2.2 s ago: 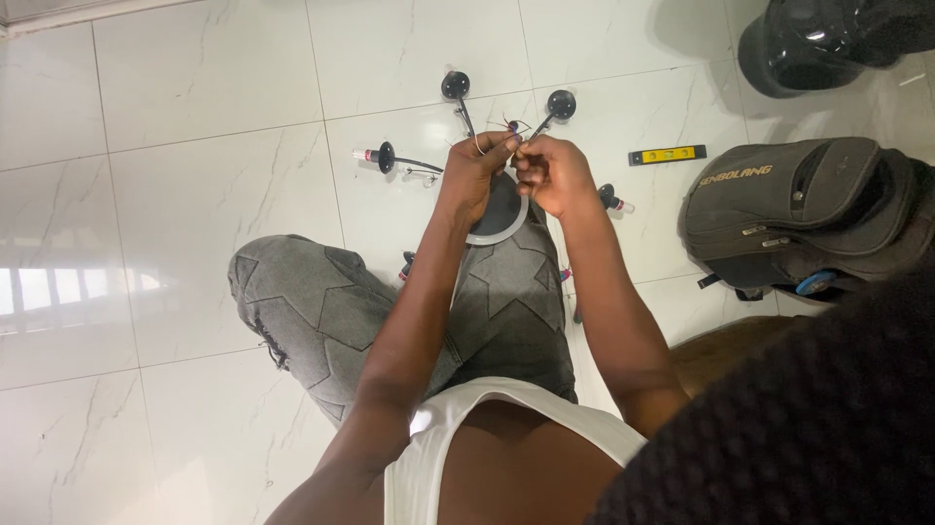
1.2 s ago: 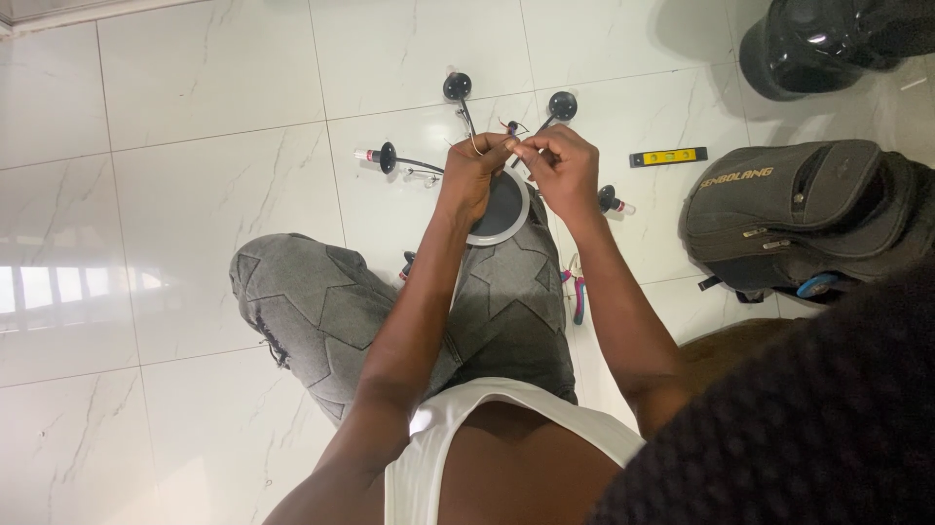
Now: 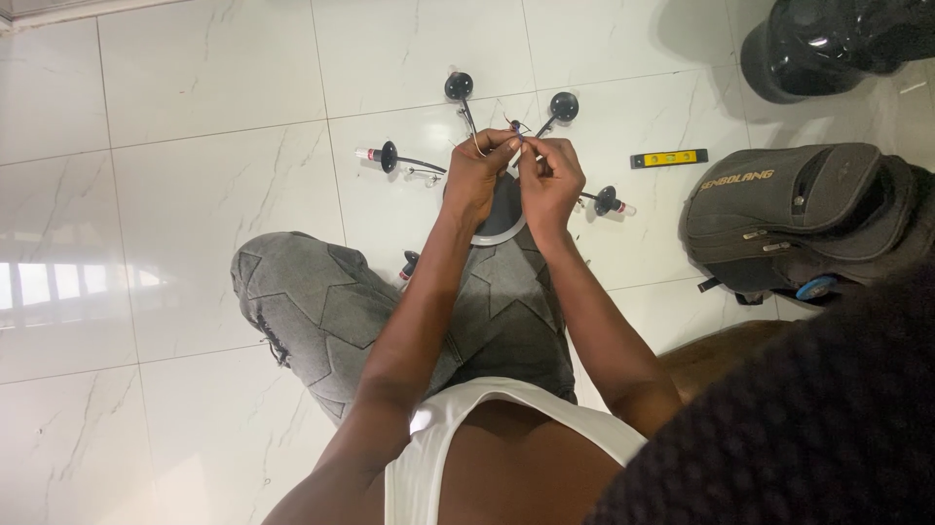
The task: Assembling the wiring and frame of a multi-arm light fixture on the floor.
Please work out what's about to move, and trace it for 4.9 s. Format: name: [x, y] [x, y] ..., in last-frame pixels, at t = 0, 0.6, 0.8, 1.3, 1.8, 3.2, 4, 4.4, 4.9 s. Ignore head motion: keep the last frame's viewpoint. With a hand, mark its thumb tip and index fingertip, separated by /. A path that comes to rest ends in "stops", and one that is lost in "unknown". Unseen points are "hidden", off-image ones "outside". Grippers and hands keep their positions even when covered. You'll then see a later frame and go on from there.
thin light fixture wires: [516, 139] [518, 143] [517, 143] [514, 142] [515, 143] [515, 142] [501, 136] [495, 142] [495, 141]
left hand: [518, 142]/[519, 135] [520, 144]/[522, 140] [520, 142]/[522, 141] [519, 142]/[520, 143] [516, 143]/[522, 135] [517, 143]/[521, 130] [507, 144]/[507, 126] [480, 140]/[493, 138] [470, 153]/[492, 132]
right hand: [523, 146]/[524, 140] [535, 146]/[529, 153] [530, 150]/[528, 156] [521, 150]/[525, 142] [531, 141]/[530, 151] [529, 140]/[521, 144] [541, 141]/[536, 137] [546, 131]/[542, 124] [522, 121]/[523, 109]

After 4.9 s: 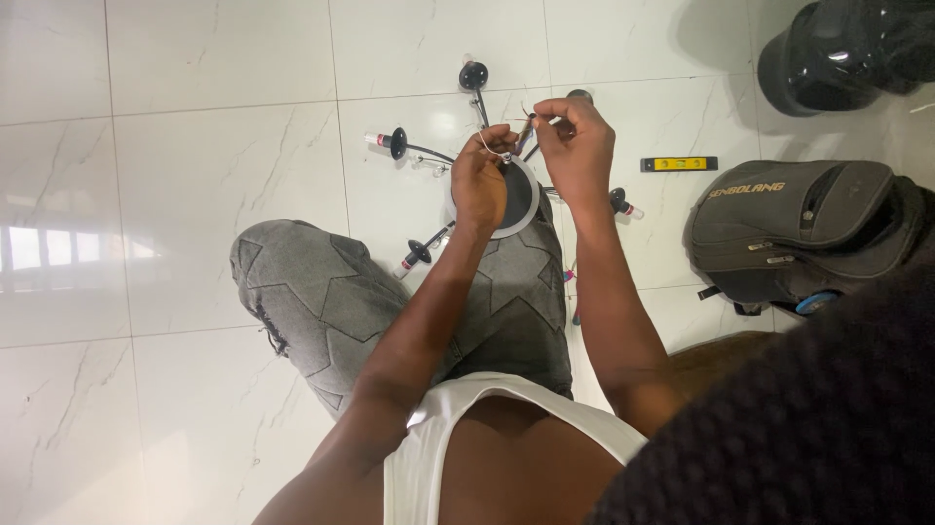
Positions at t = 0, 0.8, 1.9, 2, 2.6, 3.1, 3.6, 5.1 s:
thin light fixture wires: [507, 137] [506, 139] [506, 135] [508, 133] [513, 130] [520, 124] stops
left hand: [480, 147]/[504, 128] [469, 150]/[486, 131] [472, 130]/[506, 120] [481, 128]/[502, 119] [506, 126]/[514, 125] [520, 120]/[522, 116] stops
right hand: [536, 119]/[538, 106] [534, 107]/[534, 93] [527, 113]/[526, 102] [526, 115]/[525, 104] [522, 127]/[521, 116] [528, 122]/[524, 103] [534, 115]/[527, 96] [527, 116]/[525, 107]

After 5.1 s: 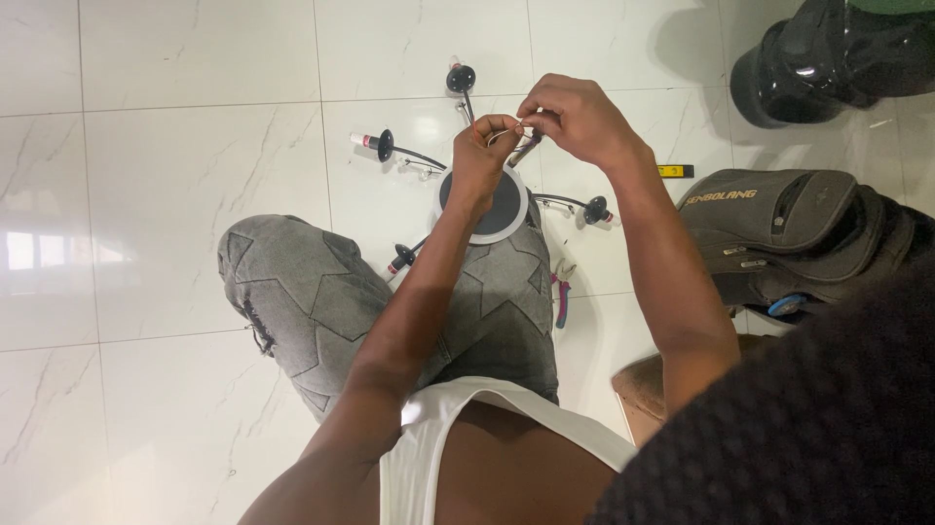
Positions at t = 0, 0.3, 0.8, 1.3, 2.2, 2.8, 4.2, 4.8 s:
right hand: [525, 121]/[523, 112] [527, 123]/[527, 121] [533, 117]/[531, 126] [540, 112]/[539, 103] [535, 120]/[539, 129] [538, 121]/[533, 114] stops

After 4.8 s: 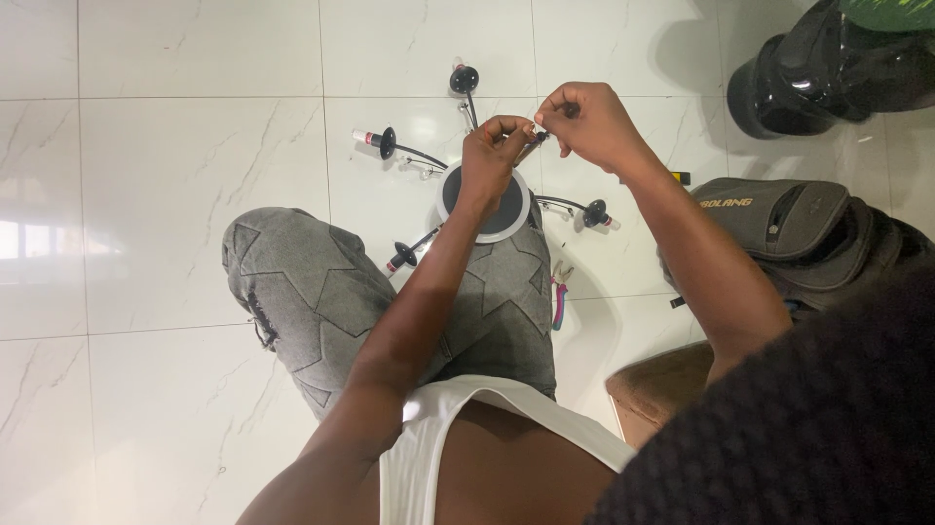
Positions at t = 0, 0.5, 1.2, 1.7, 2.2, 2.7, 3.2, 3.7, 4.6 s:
right hand: [539, 117]/[543, 122] [539, 116]/[543, 121] [542, 114]/[541, 120] [551, 105]/[545, 101] [540, 121]/[544, 112] [539, 121]/[546, 105] [537, 123]/[545, 113] [537, 131]/[539, 124] [538, 129]/[538, 119]

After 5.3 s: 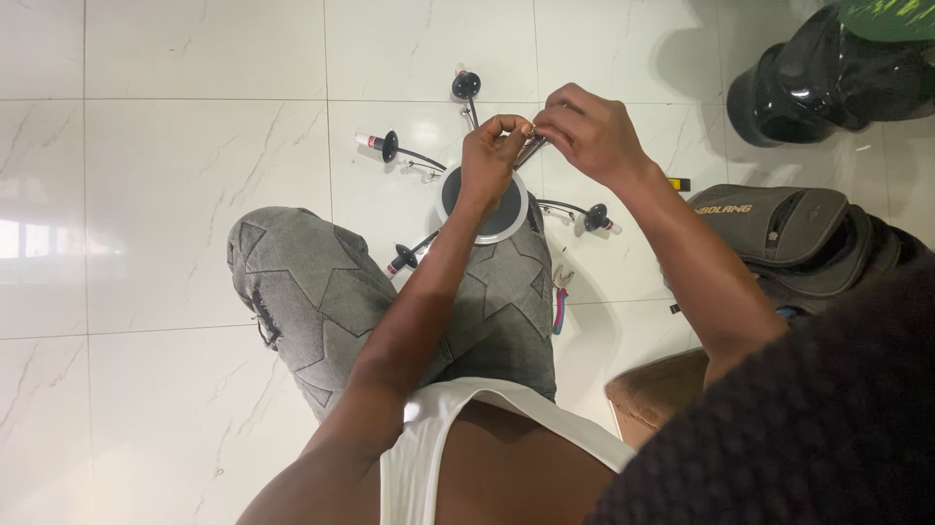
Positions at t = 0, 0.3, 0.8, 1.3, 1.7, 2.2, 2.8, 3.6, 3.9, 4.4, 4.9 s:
right hand: [536, 130]/[541, 121] [534, 131]/[539, 125] [544, 120]/[549, 130] [548, 124]/[547, 117] [543, 137]/[546, 128] [544, 135]/[547, 129] [546, 131]/[551, 131] [553, 124]/[559, 117] [548, 127]/[548, 119] [549, 132]/[551, 127] [556, 125]/[558, 138]

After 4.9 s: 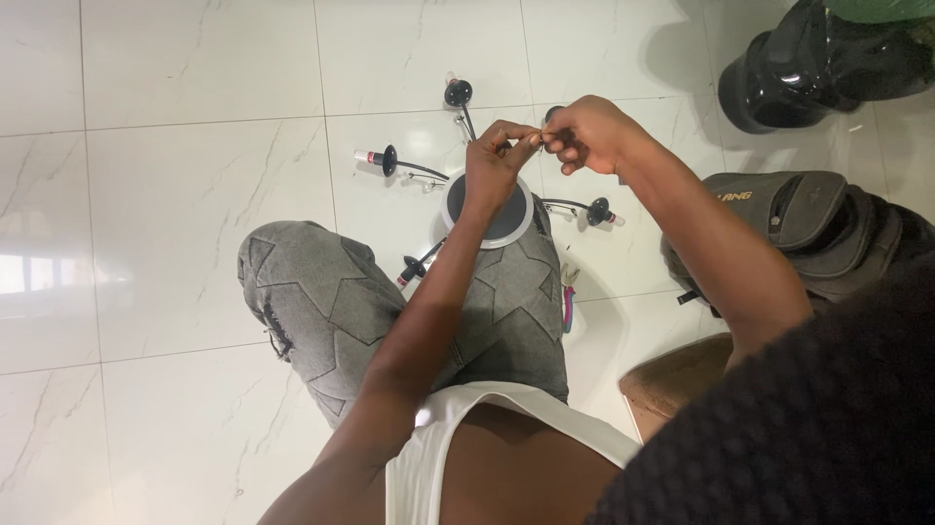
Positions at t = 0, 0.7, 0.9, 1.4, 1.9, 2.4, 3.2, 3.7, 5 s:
right hand: [550, 125]/[553, 137] [543, 137]/[544, 129] [542, 141]/[542, 135] [544, 131]/[546, 143] [539, 142]/[541, 131] [540, 141]/[550, 113] [539, 144]/[542, 124] [551, 126]/[554, 114] [558, 133]/[538, 122]

